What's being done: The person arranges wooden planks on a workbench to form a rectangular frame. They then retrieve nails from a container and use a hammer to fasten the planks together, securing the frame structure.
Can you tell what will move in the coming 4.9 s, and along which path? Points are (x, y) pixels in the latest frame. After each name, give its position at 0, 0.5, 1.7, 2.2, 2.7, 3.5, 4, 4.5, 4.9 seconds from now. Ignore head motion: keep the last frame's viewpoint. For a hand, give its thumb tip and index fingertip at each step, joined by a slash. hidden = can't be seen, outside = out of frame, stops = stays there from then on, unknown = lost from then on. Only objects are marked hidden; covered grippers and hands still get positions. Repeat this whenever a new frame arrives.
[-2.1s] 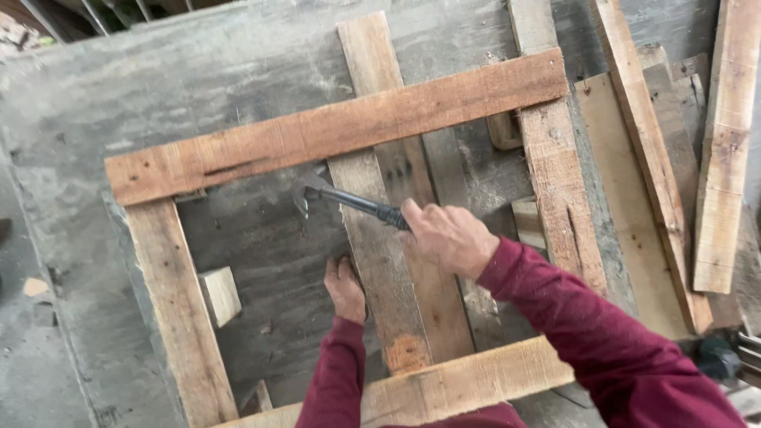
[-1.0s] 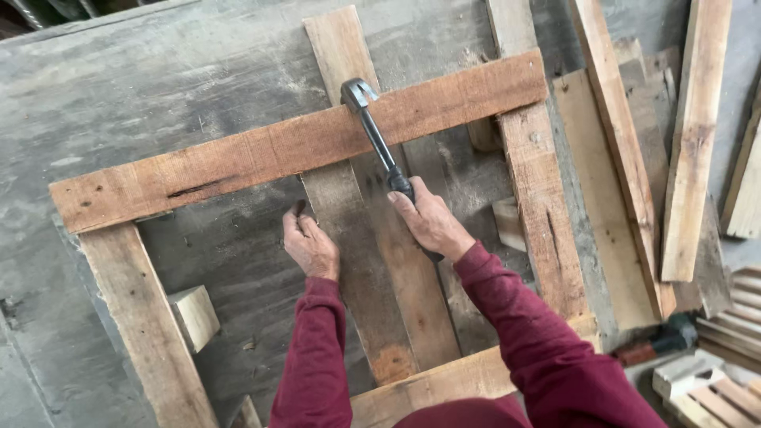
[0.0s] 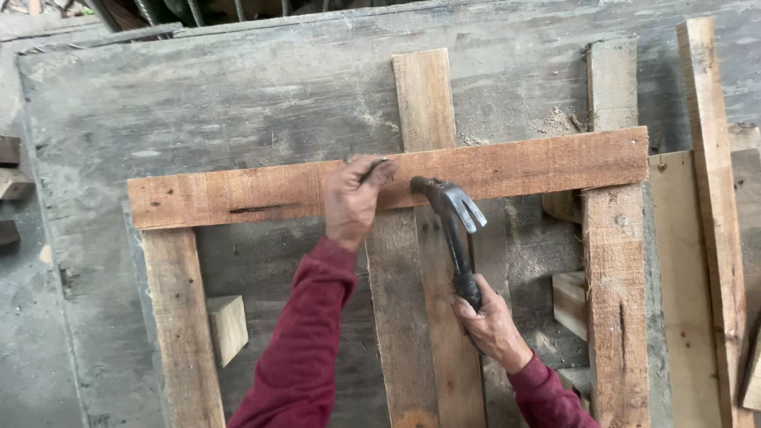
claw hammer with black grip: (458, 244) (458, 234) (619, 287) (742, 304) (502, 309) outside outside outside outside
handful of dark nails: (370, 171) (374, 169) (314, 153) (316, 159) (325, 182) outside outside outside outside
left hand: (390, 169)/(391, 165) (395, 164)/(395, 162) (313, 153)/(320, 149) (312, 154)/(322, 153) (299, 169)/(319, 175) outside outside outside outside
right hand: (454, 300)/(457, 296) (461, 297)/(464, 294) (559, 316)/(527, 306) (515, 290)/(497, 294) (503, 383)/(495, 370) outside outside outside outside

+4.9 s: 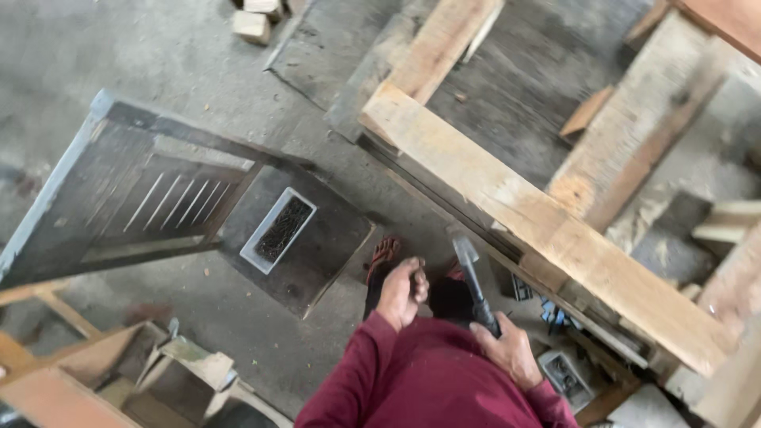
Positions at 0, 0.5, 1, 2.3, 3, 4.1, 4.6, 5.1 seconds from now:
claw hammer with black grip: (473, 285) (353, 264) (322, 250) hidden hidden hidden hidden hidden
handful of dark nails: (415, 283) (328, 268) hidden hidden hidden hidden hidden hidden
left hand: (415, 258)/(421, 262) (320, 253)/(323, 250) (281, 216)/(287, 215) (561, 394)/(581, 395) outside outside outside outside
right hand: (476, 322)/(486, 323) (366, 290)/(376, 291) (305, 268)/(303, 273) (564, 400)/(562, 387) outside outside outside outside

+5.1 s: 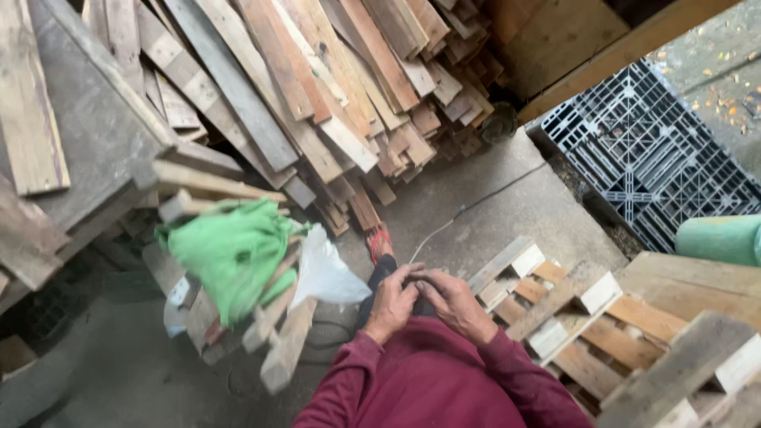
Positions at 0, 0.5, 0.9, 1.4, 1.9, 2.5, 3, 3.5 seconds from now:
weathered gray-brown plank: hidden outside outside outside outside (433, 4) stops
light orange plank with nail holes: (392, 18) (392, 18) (392, 18) (392, 18) (392, 18) (378, 19) (361, 72) (363, 74)
pale tan plank: hidden hidden hidden hidden hidden hidden (411, 29) (391, 47)
left hand: (417, 287)/(421, 270) (410, 205)/(412, 191) (417, 149)/(414, 144) (448, 42)/(445, 47) (375, 64)/(359, 79) (403, 31)/(378, 38) (395, 119)/(392, 125) (385, 112)/(389, 121)
right hand: (422, 287)/(414, 275) (416, 204)/(409, 193) (426, 135)/(417, 133) (455, 2)/outside (438, 17)/(442, 2) (414, 62)/(410, 54) (427, 45)/(440, 30) (418, 78)/(414, 70)

